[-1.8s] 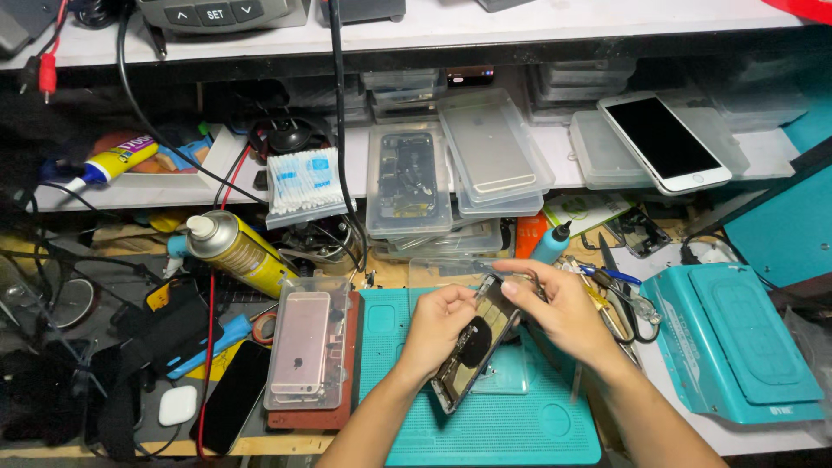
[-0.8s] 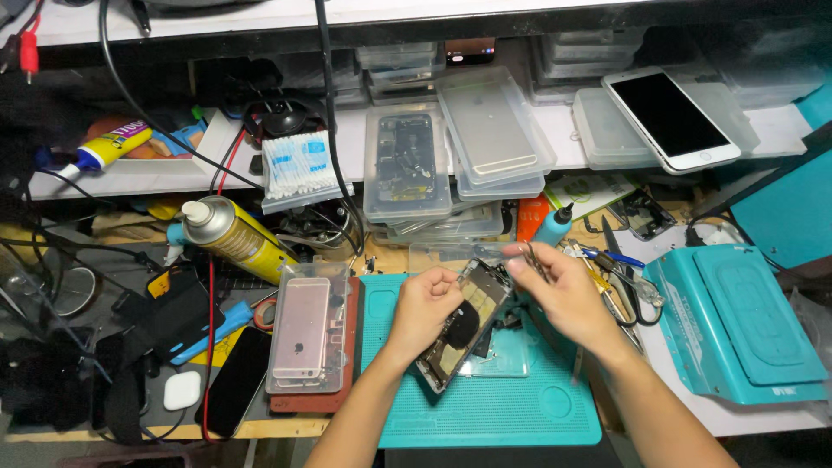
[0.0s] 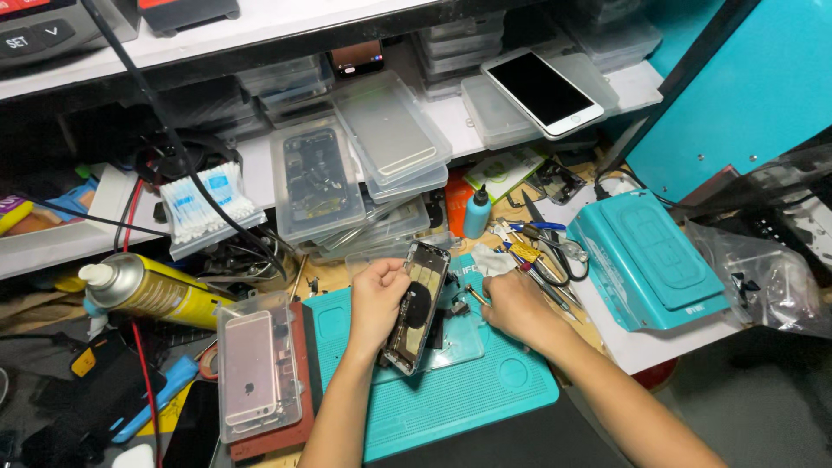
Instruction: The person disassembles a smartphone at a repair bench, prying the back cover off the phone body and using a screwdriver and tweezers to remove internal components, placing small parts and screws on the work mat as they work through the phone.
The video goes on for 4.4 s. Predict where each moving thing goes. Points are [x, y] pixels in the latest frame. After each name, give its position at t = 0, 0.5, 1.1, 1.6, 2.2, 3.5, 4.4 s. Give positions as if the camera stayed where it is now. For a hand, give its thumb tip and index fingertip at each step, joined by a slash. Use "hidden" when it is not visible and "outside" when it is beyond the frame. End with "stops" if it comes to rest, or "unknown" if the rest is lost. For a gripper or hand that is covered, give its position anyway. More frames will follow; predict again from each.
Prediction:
opened phone housing with black charging coil: [415, 307] [373, 318] [360, 320] [366, 324] [398, 333] [402, 331] [390, 340]
gold screwdriver: [484, 302] [460, 308] hidden hidden [481, 306] [491, 302] hidden
black phone battery: [435, 330] [435, 330] [414, 329] [415, 330] [427, 334] stops
left hand: [408, 272]/[414, 266] [356, 286]/[361, 279] [340, 287]/[346, 281] [345, 292]/[350, 284] [377, 301]/[377, 296] [399, 306]/[390, 288] [438, 295]/[437, 289]
right hand: [488, 308]/[494, 298] [456, 317]/[457, 307] [454, 343]/[455, 333] [452, 347]/[451, 337] [473, 317]/[466, 304] [482, 316]/[476, 302] [493, 296]/[496, 288]

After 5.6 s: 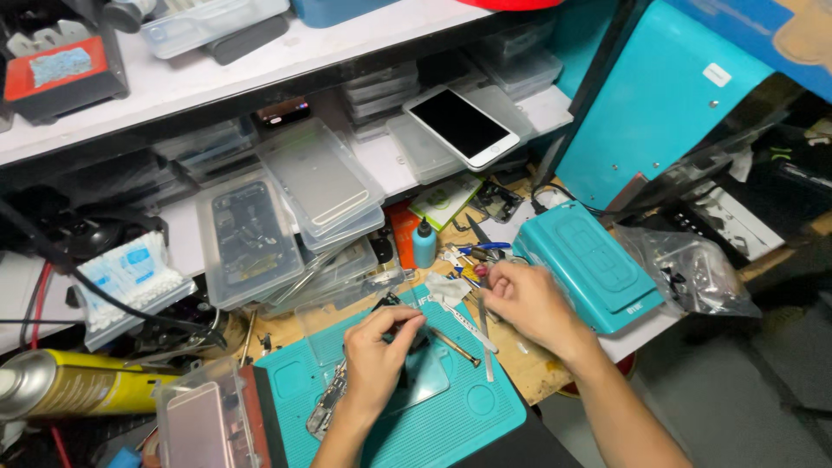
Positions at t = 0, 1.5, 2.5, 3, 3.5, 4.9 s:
opened phone housing with black charging coil: [351, 385] [353, 386] [364, 383] [367, 384] [367, 382] [366, 377]
silver-handled precision knife: [484, 277] [407, 344] [417, 331] [397, 355] [404, 347] [426, 318]
left hand: [419, 321]/[417, 313] [340, 362]/[333, 353] [334, 358]/[326, 343] [341, 370]/[337, 363] [343, 361]/[341, 356] [332, 355]/[334, 357]
right hand: [486, 299]/[493, 295] [403, 354]/[390, 337] [412, 340]/[406, 328] [398, 363]/[395, 353] [397, 354]/[393, 345] [415, 325]/[413, 314]

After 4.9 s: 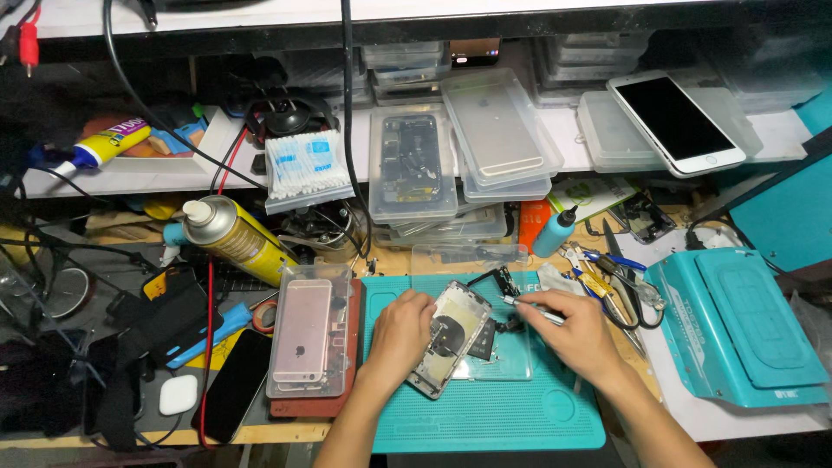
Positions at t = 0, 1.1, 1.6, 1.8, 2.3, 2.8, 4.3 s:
opened phone housing with black charging coil: [446, 338] [381, 311] [396, 313] [402, 312] [416, 317] [442, 322] [485, 334]
silver-handled precision knife: [536, 309] [476, 339] [500, 332] [513, 331] [495, 343] [490, 353] [533, 317]
black phone battery: [480, 338] [446, 335] [470, 337] [472, 337] [463, 338] [480, 332] hidden
left hand: [430, 306]/[430, 308] [354, 283]/[359, 281] [370, 284]/[374, 282] [378, 283]/[382, 283] [394, 287]/[398, 285] [421, 292]/[428, 290] [483, 314]/[483, 297]
right hand: [523, 312]/[522, 300] [459, 351]/[461, 344] [486, 341]/[477, 333] [500, 340]/[492, 329] [498, 353]/[472, 339] [501, 363]/[473, 343] [533, 325]/[525, 307]

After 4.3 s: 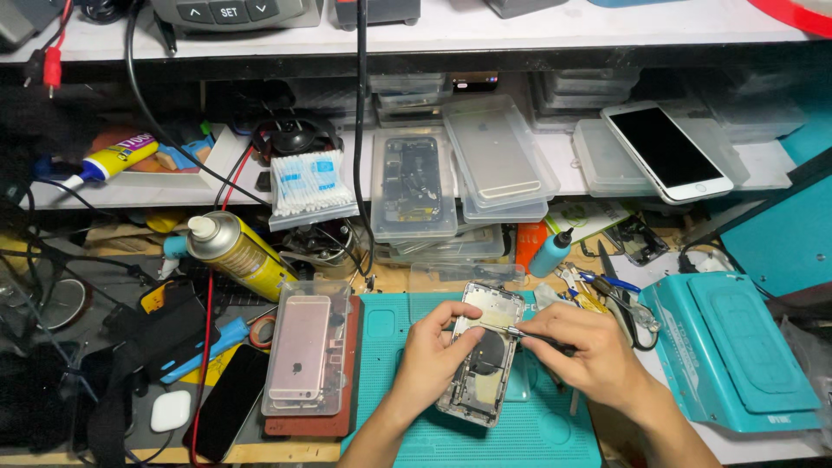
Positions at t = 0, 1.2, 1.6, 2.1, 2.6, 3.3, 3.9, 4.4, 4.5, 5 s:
left hand: [480, 332]/[481, 316] [480, 331]/[479, 327] [480, 332]/[479, 327] [481, 335]/[478, 328] [479, 333]/[475, 330] [480, 335]/[477, 332] [479, 344]/[473, 335] [467, 329]/[458, 296] [468, 327]/[460, 288] [469, 320]/[468, 293]
right hand: [530, 345]/[522, 327] [533, 349]/[523, 331] [534, 348]/[522, 330] [534, 350]/[523, 332] [536, 351]/[526, 331] [534, 353]/[524, 335] [536, 350]/[528, 330] [529, 328]/[529, 308] stops

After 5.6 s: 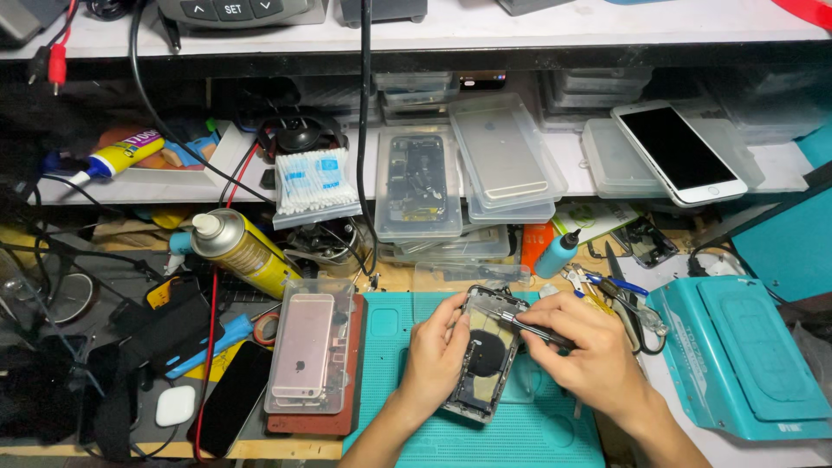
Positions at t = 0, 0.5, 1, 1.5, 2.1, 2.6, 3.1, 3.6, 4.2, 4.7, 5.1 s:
opened phone housing with black charging coil: [482, 355] [479, 361] [476, 358] [477, 357] [475, 357] [479, 351] [498, 344] [506, 352] [503, 359] [504, 365] [494, 358]
silver-handled precision knife: [530, 329] [527, 333] [520, 328] [519, 328] [518, 329] [518, 326] [544, 324] [546, 331] [540, 338] [550, 344] [539, 338]
left hand: [468, 318]/[471, 297] [466, 316]/[477, 300] [463, 312]/[477, 296] [464, 312]/[477, 296] [462, 313]/[471, 297] [466, 310]/[473, 288] [488, 307]/[491, 280] [497, 313]/[501, 285] [489, 315]/[496, 288] [496, 320]/[504, 296] [482, 318]/[493, 297]
right hand: [528, 336]/[524, 315] [523, 338]/[517, 319] [511, 334]/[508, 319] [511, 335]/[506, 317] [509, 335]/[506, 317] [513, 332]/[516, 312] [536, 325]/[542, 306] [541, 334]/[544, 313] [533, 341]/[537, 324] [540, 345]/[548, 324] [526, 344]/[534, 322]

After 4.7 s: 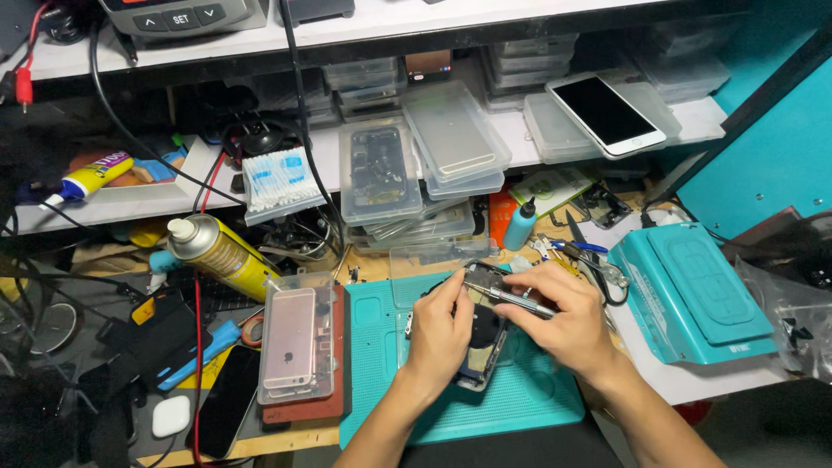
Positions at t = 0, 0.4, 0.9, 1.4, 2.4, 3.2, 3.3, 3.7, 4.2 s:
opened phone housing with black charging coil: [477, 326] [471, 326] [451, 331] [424, 326] [413, 304] [404, 304] [402, 304] [391, 308] [386, 306]
silver-handled precision knife: [515, 300] [504, 296] [526, 268] [530, 271] [491, 321] [511, 327] [492, 315] [467, 319] [471, 311]
left hand: [464, 286]/[470, 264] [455, 290]/[463, 270] [430, 298]/[453, 269] [418, 286]/[438, 267] [389, 287]/[394, 258] [375, 294]/[379, 265] [374, 293]/[377, 265] [363, 299]/[368, 273] [355, 297]/[361, 272]
right hand: [507, 303]/[511, 282] [494, 303]/[498, 282] [517, 273]/[517, 255] [523, 278]/[522, 261] [487, 327]/[488, 318] [505, 337]/[501, 327] [492, 326]/[494, 314] [466, 354]/[481, 322] [465, 339]/[480, 316]

